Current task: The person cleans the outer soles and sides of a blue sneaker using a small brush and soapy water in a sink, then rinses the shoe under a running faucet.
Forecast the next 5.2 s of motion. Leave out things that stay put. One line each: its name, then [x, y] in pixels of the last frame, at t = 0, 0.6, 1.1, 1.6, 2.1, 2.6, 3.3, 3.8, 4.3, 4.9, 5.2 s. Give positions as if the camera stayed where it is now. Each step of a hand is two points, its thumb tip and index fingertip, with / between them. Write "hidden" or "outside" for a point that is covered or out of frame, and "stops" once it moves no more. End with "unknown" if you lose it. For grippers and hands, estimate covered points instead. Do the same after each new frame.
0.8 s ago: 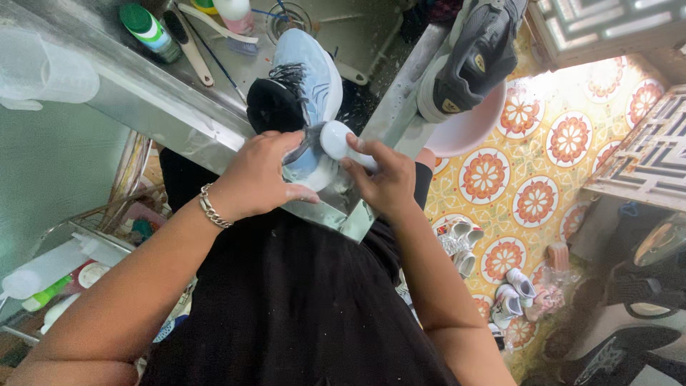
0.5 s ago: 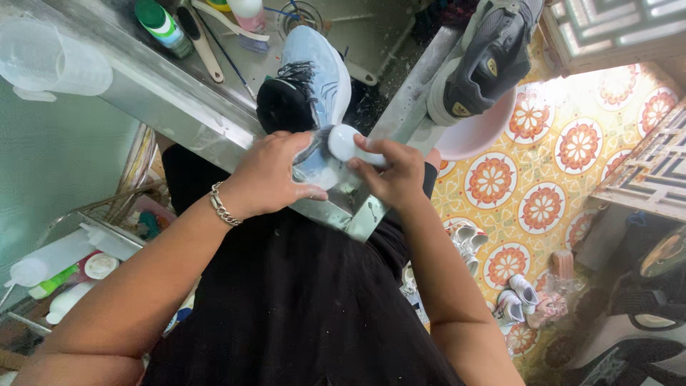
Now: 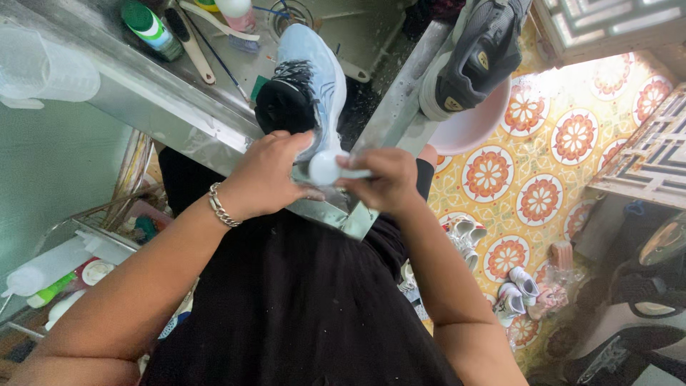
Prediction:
light blue sneaker: [307, 103] [297, 100] [292, 95] [288, 92] [283, 102] [308, 90] [331, 88] [309, 148] [324, 126] [319, 132] [315, 135]
white round-headed scrub brush: [334, 168] [338, 162] [315, 189] [342, 153] [340, 164] [349, 150] [394, 103] [369, 120] [320, 154] [318, 158] [323, 163]
left hand: [321, 194]/[312, 140] [308, 184]/[309, 146] [310, 186]/[310, 141] [311, 187]/[308, 147] [298, 179]/[296, 157] [325, 154]/[321, 149] [347, 147]/[320, 129] [321, 107]/[309, 116] [306, 35]/[355, 90] [349, 56]/[346, 97] [360, 94]/[351, 109]
right hand: [332, 183]/[343, 163] [334, 180]/[343, 162] [333, 189]/[341, 173] [335, 175]/[345, 156] [333, 181]/[346, 162] [356, 158]/[378, 144] [368, 132]/[394, 114] [356, 142]/[376, 123] [337, 158]/[353, 141] [342, 160]/[354, 140] [341, 167]/[354, 146]

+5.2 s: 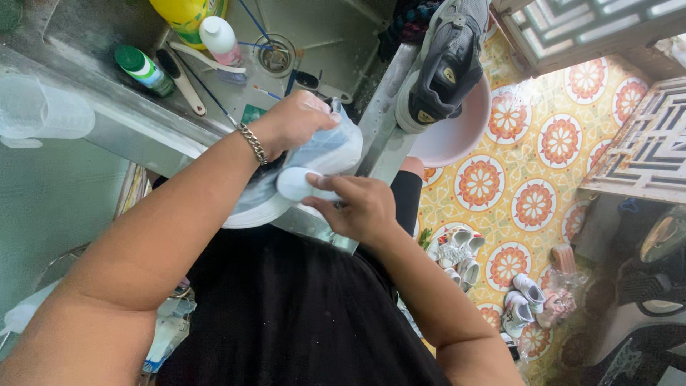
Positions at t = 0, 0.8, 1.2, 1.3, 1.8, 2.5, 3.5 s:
light blue sneaker: [298, 161] [301, 177] [294, 186] [303, 179] [297, 188] [317, 181] [271, 150]
white round-headed scrub brush: [304, 186] [349, 150] [331, 172] [370, 154] [340, 183] [394, 143] [310, 168]
left hand: [336, 118]/[330, 133] [308, 81]/[344, 141] [316, 91]/[342, 125] [315, 94]/[338, 111] [319, 102]/[344, 147] [327, 200]/[330, 179] [277, 226]/[274, 184]
right hand: [323, 188]/[331, 167] [344, 166]/[359, 152] [343, 181]/[354, 163] [354, 172]/[367, 153] [356, 188]/[366, 169] [386, 159]/[401, 147] [300, 196]/[307, 174]

